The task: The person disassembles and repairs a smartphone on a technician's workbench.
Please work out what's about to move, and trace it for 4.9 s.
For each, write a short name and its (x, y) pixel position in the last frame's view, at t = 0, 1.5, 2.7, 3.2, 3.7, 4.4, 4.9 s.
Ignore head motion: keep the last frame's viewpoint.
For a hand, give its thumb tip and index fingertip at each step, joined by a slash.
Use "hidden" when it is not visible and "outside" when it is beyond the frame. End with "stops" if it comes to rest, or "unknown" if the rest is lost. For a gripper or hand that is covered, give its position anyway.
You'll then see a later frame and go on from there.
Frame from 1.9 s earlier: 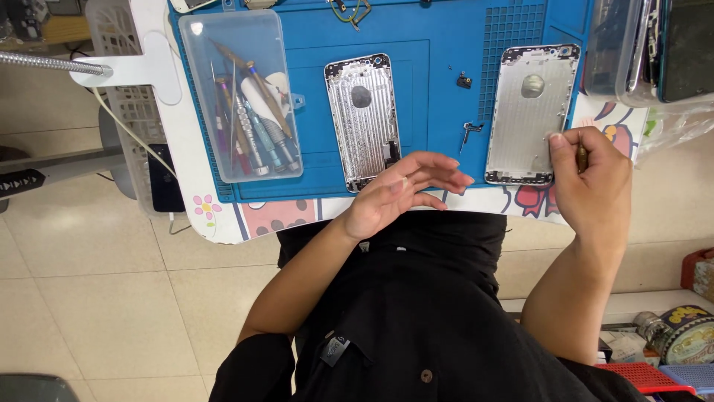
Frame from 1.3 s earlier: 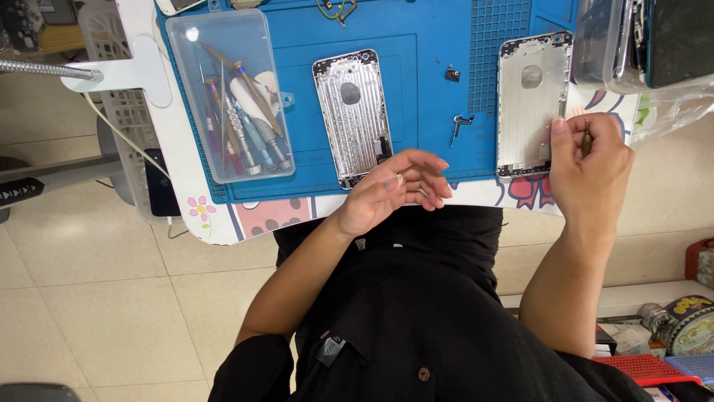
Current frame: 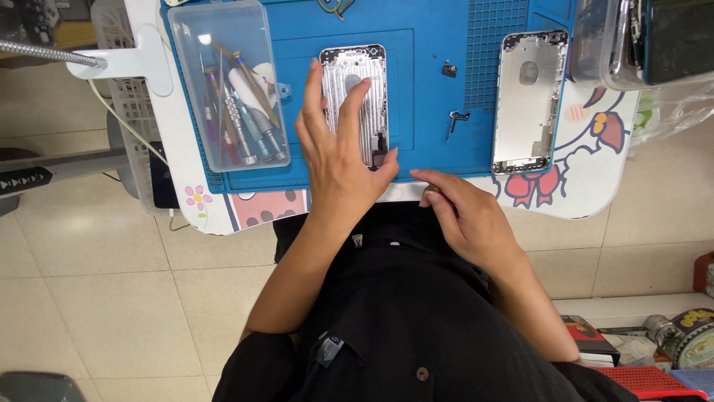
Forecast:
ribbed silver phone housing: (357, 106) (401, 159) (392, 152) (390, 150) (388, 150) (411, 248) (410, 264)
gold-handled screwdriver: (431, 191) (447, 174) hidden hidden hidden (435, 134) (405, 136)
left hand: (393, 153)/(366, 83) (374, 164)/(373, 121) (377, 147)/(392, 114) (377, 145)/(391, 111) (376, 147)/(391, 112) (407, 242)/(434, 221) (399, 249)/(428, 231)
right hand: (431, 195)/(418, 171) (427, 181)/(438, 146) unknown

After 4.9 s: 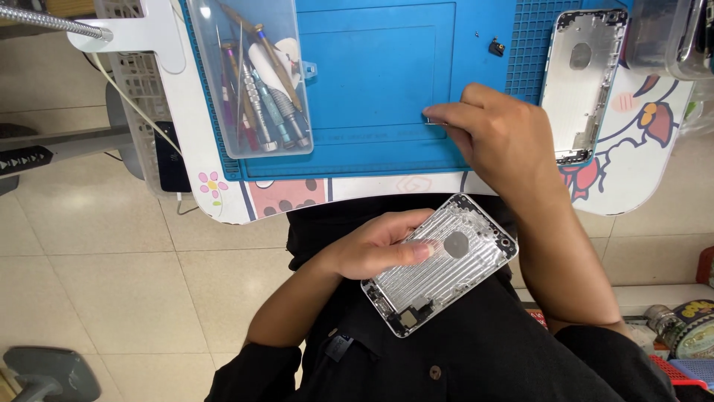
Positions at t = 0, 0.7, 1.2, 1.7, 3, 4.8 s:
ribbed silver phone housing: (440, 266) (414, 257) (403, 246) (413, 253) (416, 251) (412, 200)
gold-handled screwdriver: (437, 124) (443, 114) hidden hidden (409, 196) hidden
left hand: (427, 249)/(456, 228) (399, 222)/(430, 218) (375, 180)/(423, 191) (378, 187)/(427, 197) (376, 187)/(422, 174) (380, 149)/(427, 129)
right hand: (442, 124)/(430, 111) (437, 127)/(441, 118) (424, 211)/(414, 197) (423, 217)/(411, 201) (415, 210)/(409, 188) unknown

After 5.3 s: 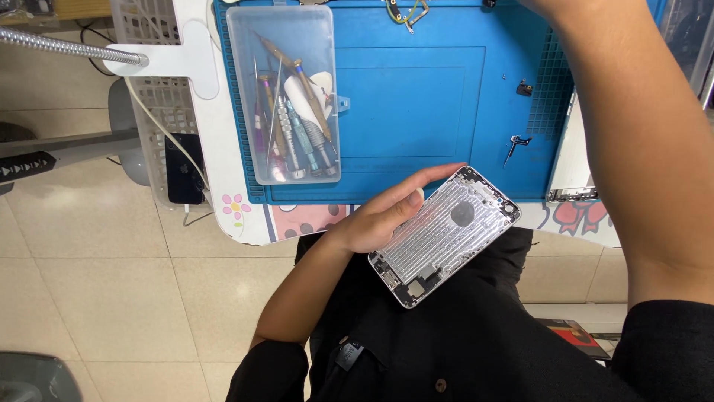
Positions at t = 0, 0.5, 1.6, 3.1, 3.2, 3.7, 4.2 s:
gold-handled screwdriver: hidden hidden (449, 130) hidden hidden (446, 189) hidden
left hand: (420, 189)/(458, 168) (420, 192)/(460, 170) (432, 204)/(464, 177) (429, 201)/(455, 185) (428, 201)/(453, 184) (431, 203)/(457, 185) (435, 204)/(463, 177)

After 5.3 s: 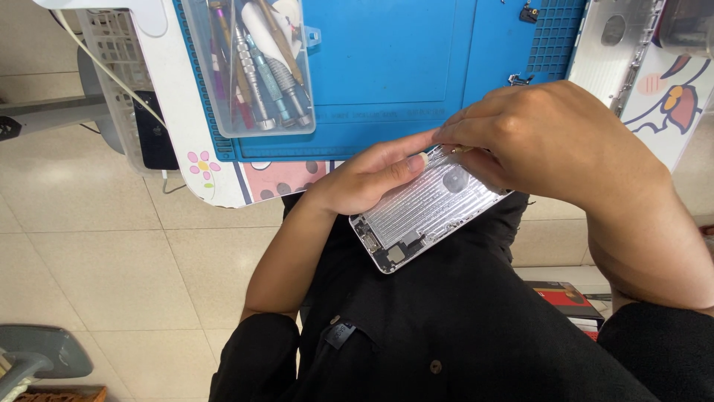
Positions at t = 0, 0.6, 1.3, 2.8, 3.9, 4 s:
ribbed silver phone housing: (430, 204) (429, 203) (440, 201) (456, 225) stops
gold-handled screwdriver: (460, 148) (487, 150) (531, 154) (517, 196) (517, 180) (518, 180)
left hand: (420, 158)/(447, 132) (416, 156)/(448, 142) (425, 164)/(454, 151) (455, 190)/(459, 153) (446, 186)/(450, 165) (447, 185)/(450, 165)
right hand: (459, 149)/(449, 138) (467, 144)/(448, 134) (513, 176)/(480, 111) (479, 218)/(477, 163) (511, 218)/(475, 144) (509, 218)/(475, 144)

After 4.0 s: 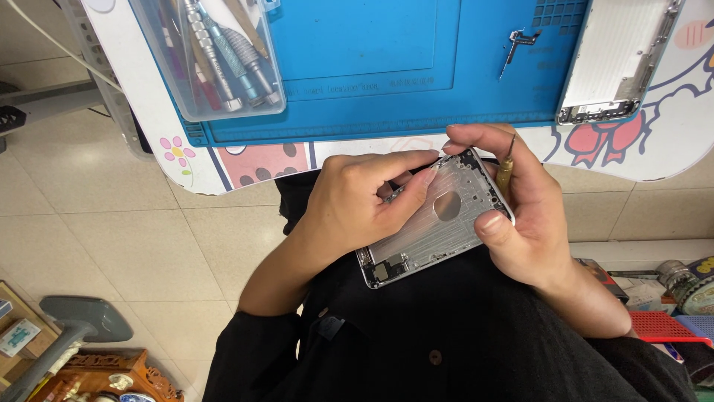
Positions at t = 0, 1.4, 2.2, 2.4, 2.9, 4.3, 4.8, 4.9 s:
ribbed silver phone housing: (433, 219) (430, 234) (438, 237) (435, 230) (427, 214) (410, 195) stops
gold-handled screwdriver: (504, 173) (518, 213) (526, 231) (523, 213) (507, 172) (529, 32) hidden hidden
small black flex cable: (518, 42) (518, 42) (518, 42) (518, 42) (518, 42) (509, 51) (521, 123) (493, 163)
left hand: (429, 177)/(433, 153) (432, 191)/(424, 168) (436, 200)/(434, 177) (432, 188)/(432, 168) (420, 174)/(425, 149) (394, 147)/(377, 176) (397, 145)/(381, 172) (397, 145)/(383, 169)
right hand: (486, 223)/(461, 129) (457, 238)/(476, 178) (472, 229)/(497, 201) (474, 215)/(492, 177) (471, 209)/(473, 134) (533, 47)/(546, 36) (529, 123)/(533, 112) (496, 164)/(502, 147)

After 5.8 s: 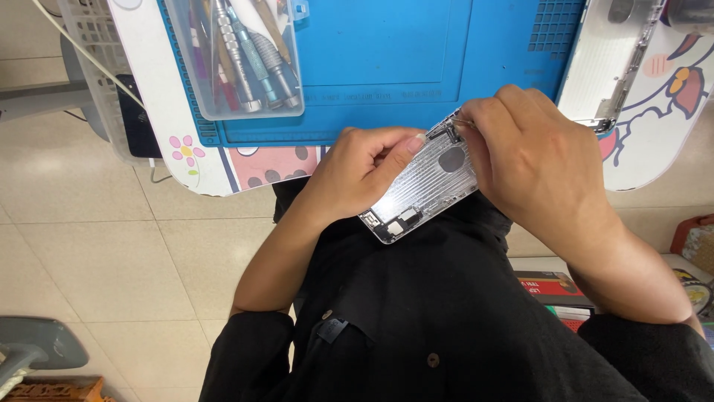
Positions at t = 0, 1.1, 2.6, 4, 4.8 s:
ribbed silver phone housing: (430, 179) (423, 183) (436, 182) (434, 198) (434, 209)
gold-handled screwdriver: hidden (443, 103) (523, 127) (490, 137) (488, 147)
small black flex cable: (447, 131) (439, 127) (456, 130) (459, 148) (459, 160)
left hand: (419, 143)/(427, 137) (420, 145)/(428, 129) (426, 148)/(439, 139) (450, 147)/(445, 148) (451, 159)/(451, 127)
right hand: (462, 126)/(474, 118) (451, 120)/(473, 116) (537, 149)/(501, 93) (537, 193)/(459, 117) (488, 219)/(468, 128)

